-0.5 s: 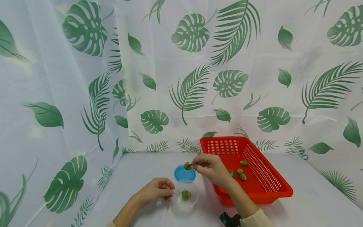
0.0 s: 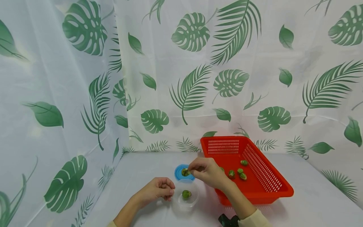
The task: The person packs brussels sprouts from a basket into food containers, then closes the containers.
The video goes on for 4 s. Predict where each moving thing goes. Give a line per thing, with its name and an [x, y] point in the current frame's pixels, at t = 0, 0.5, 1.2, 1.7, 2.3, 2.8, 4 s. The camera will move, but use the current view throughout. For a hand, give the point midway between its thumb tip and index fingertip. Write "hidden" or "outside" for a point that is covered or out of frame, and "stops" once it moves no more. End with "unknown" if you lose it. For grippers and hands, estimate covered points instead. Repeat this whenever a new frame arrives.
green brussels sprout: [185, 172] [184, 177] [182, 184] [180, 189] [179, 192] stops
right hand: [195, 170] [193, 174] [190, 182] [189, 186] [186, 190] stops

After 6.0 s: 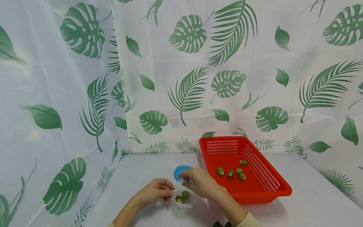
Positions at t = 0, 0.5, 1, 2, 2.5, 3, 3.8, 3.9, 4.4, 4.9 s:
right hand: [186, 182] [192, 172] [196, 164] [204, 146] [206, 143] [212, 141] [218, 143] [218, 143] [219, 147] [220, 152]

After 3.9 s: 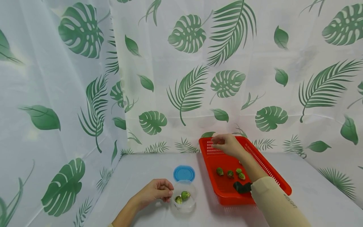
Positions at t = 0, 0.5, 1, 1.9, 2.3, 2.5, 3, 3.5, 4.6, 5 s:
right hand: [217, 143] [219, 147] [219, 152] [221, 160] [222, 165] [223, 167] [224, 169] [225, 171] [225, 173] [224, 168]

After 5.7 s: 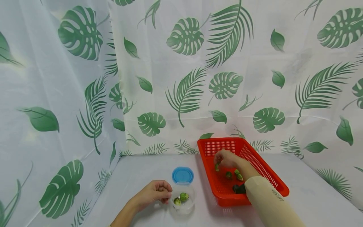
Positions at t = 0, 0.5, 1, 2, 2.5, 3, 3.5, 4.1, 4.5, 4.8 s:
green brussels sprout: [217, 167] [216, 163] [214, 157] [207, 146] [204, 143] [198, 143] [193, 144] [189, 147] [186, 150] [184, 153]
right hand: [222, 166] [221, 162] [219, 156] [213, 145] [210, 142] [204, 141] [200, 143] [196, 146] [193, 149] [191, 152]

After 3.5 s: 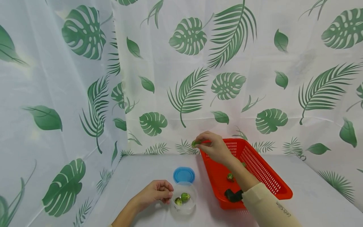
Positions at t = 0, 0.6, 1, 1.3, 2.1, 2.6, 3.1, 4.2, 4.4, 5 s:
green brussels sprout: [195, 144] [191, 147] [188, 150] [186, 153] [185, 161] [186, 162] [187, 164] [184, 172] [184, 173] [181, 181]
right hand: [202, 143] [198, 146] [195, 150] [193, 153] [192, 160] [193, 162] [194, 163] [191, 171] [190, 173] [187, 181]

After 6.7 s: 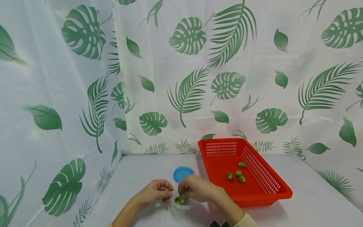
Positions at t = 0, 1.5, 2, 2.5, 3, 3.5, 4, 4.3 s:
right hand: [187, 196] [188, 202] [187, 201] [186, 197] [186, 191] [188, 183] [194, 174] [198, 170]

